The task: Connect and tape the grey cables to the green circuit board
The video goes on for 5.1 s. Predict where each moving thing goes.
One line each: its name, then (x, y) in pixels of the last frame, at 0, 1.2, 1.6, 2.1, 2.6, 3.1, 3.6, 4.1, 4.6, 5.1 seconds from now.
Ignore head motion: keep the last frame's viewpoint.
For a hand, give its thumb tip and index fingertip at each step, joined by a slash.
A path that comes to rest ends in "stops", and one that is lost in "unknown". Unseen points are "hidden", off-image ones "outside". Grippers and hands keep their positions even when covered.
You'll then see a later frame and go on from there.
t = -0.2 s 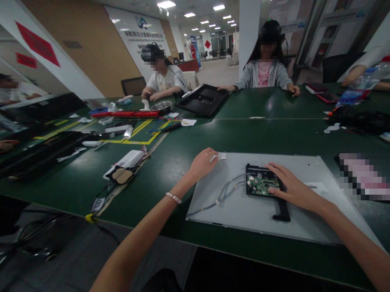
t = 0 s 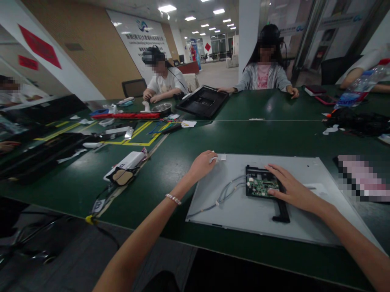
grey cable bundle: (225, 191) (225, 191) (225, 191) (225, 191) (225, 191) (225, 191) (225, 191) (225, 191) (231, 199) (238, 209)
white tape strip: (221, 157) (254, 161) (279, 170) (286, 169) (275, 173) hidden hidden hidden hidden hidden
white tape strip: (219, 162) (219, 162) (219, 162) (219, 162) (219, 162) (219, 162) (230, 158) (226, 158) (239, 184) (244, 191)
left hand: (167, 160)/(170, 159) (200, 162)/(201, 164) (212, 168)/(213, 169) (212, 167)/(215, 160) (215, 174)/(212, 171) (213, 173)/(211, 170) (178, 164)/(180, 156) (170, 164)/(173, 164) (177, 188)/(180, 180) (174, 199)/(179, 191)
right hand: (219, 189)/(214, 168) (220, 185)/(217, 164) (219, 172)/(214, 164) (224, 164)/(218, 163) (221, 171)/(216, 171) (219, 170)/(215, 172) (223, 170)/(215, 166) (206, 171)/(199, 165) (182, 191)/(171, 179) (190, 192)/(184, 192)

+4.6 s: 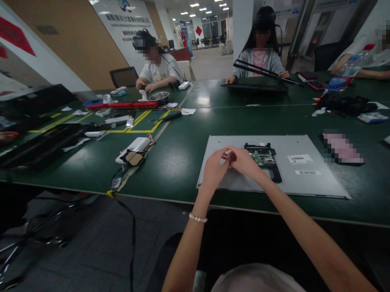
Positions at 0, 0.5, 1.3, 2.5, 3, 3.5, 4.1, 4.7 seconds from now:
grey metal display panel: (265, 165) (265, 165) (265, 165) (265, 165) (265, 165) (265, 165) (265, 165) (214, 155)
grey cable bundle: (225, 163) (225, 165) (229, 155) (236, 139) stops
white tape strip: (227, 153) (231, 158) (229, 161) (229, 165) (227, 163) (225, 161) stops
left hand: (177, 160)/(180, 153) (175, 170)/(178, 164) (176, 169)/(182, 159) (182, 168)/(182, 159) (191, 162)/(192, 153) (249, 180)/(246, 167) (230, 175)/(228, 165) (202, 173)/(202, 162)
right hand: (182, 162)/(172, 153) (188, 162)/(183, 162) (186, 168)/(180, 169) (211, 182)/(207, 168) (263, 166)/(261, 158) (257, 166)/(258, 157) (232, 171)/(229, 159) (209, 170)/(205, 159)

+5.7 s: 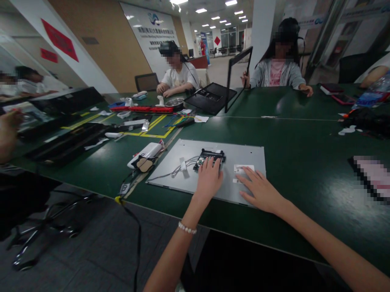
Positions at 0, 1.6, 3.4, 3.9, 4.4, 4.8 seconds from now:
grey metal display panel: (213, 170) (211, 166) (211, 172) (219, 178) (253, 189) (274, 193)
left hand: (172, 172)/(171, 161) (161, 142)/(162, 145) (131, 148)/(131, 146) (130, 146)/(131, 146) (147, 157)/(147, 154) (160, 161)/(160, 157)
right hand: (192, 193)/(187, 178) (191, 191)/(187, 176) (205, 175)/(204, 164) (232, 172)/(229, 163) (278, 183)/(264, 174) (299, 184)/(287, 177)

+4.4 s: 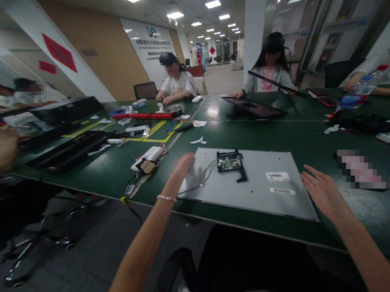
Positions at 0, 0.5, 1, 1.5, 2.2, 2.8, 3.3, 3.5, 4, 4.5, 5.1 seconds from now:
grey metal display panel: (244, 182) (263, 184) (273, 185) (266, 184) stops
green circuit board in black bracket: (230, 163) (230, 163) (230, 163) (256, 166) (270, 178) (273, 181) (263, 175) (258, 172) (253, 171) stops
left hand: (147, 157)/(147, 155) (159, 160)/(158, 157) (172, 164)/(169, 157) (200, 177)/(193, 151) (209, 187)/(205, 159) (211, 190)/(207, 161) (206, 186)/(203, 159) (196, 173)/(194, 152) (156, 144)/(154, 140) (155, 143)/(155, 145) (156, 146)/(156, 146)
right hand: (262, 173)/(251, 166) (279, 173)/(271, 168) unknown

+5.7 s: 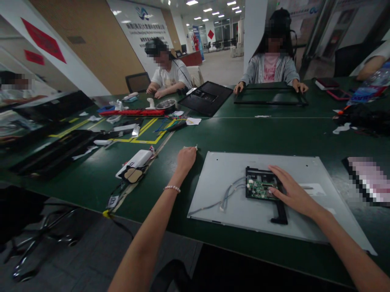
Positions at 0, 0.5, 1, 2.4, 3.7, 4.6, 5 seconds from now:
grey cable bundle: (228, 193) (228, 193) (228, 193) (228, 193) (228, 193) (228, 193) (241, 188)
white tape strip: hidden (194, 155) (195, 155) (272, 167) stops
white tape strip: (192, 148) (192, 148) (192, 148) (192, 148) (192, 148) (216, 155) (234, 186)
left hand: (148, 152)/(148, 155) (149, 157)/(147, 155) (143, 159)/(146, 159) (209, 166)/(210, 167) (186, 161)/(188, 157) (164, 161)/(168, 160) (179, 196)/(185, 192)
right hand: (220, 188)/(217, 168) (221, 189)/(218, 169) (222, 191)/(220, 169) (220, 195)/(222, 167) (222, 193)/(225, 165) (221, 186)/(219, 166) (196, 203)/(184, 191)

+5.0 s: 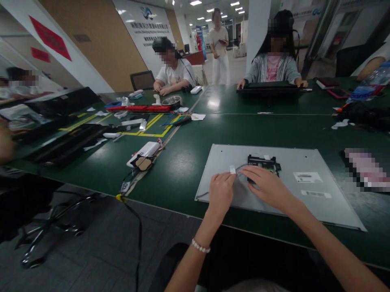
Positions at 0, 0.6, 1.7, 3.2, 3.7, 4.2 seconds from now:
grey metal display panel: (270, 182) (270, 182) (270, 182) (270, 182) (270, 182) (251, 175)
white tape strip: (233, 170) (233, 176) (229, 171) (243, 182) (242, 170) (242, 170)
left hand: (183, 180)/(188, 177) (181, 186)/(184, 177) (182, 184)/(187, 176) (187, 183)/(186, 173) (205, 184)/(204, 171) (272, 211)/(261, 186)
right hand: (198, 184)/(187, 173) (193, 183)/(185, 176) (191, 185)/(187, 186) (288, 196)/(286, 186) (280, 189)/(279, 182) (262, 184)/(262, 172)

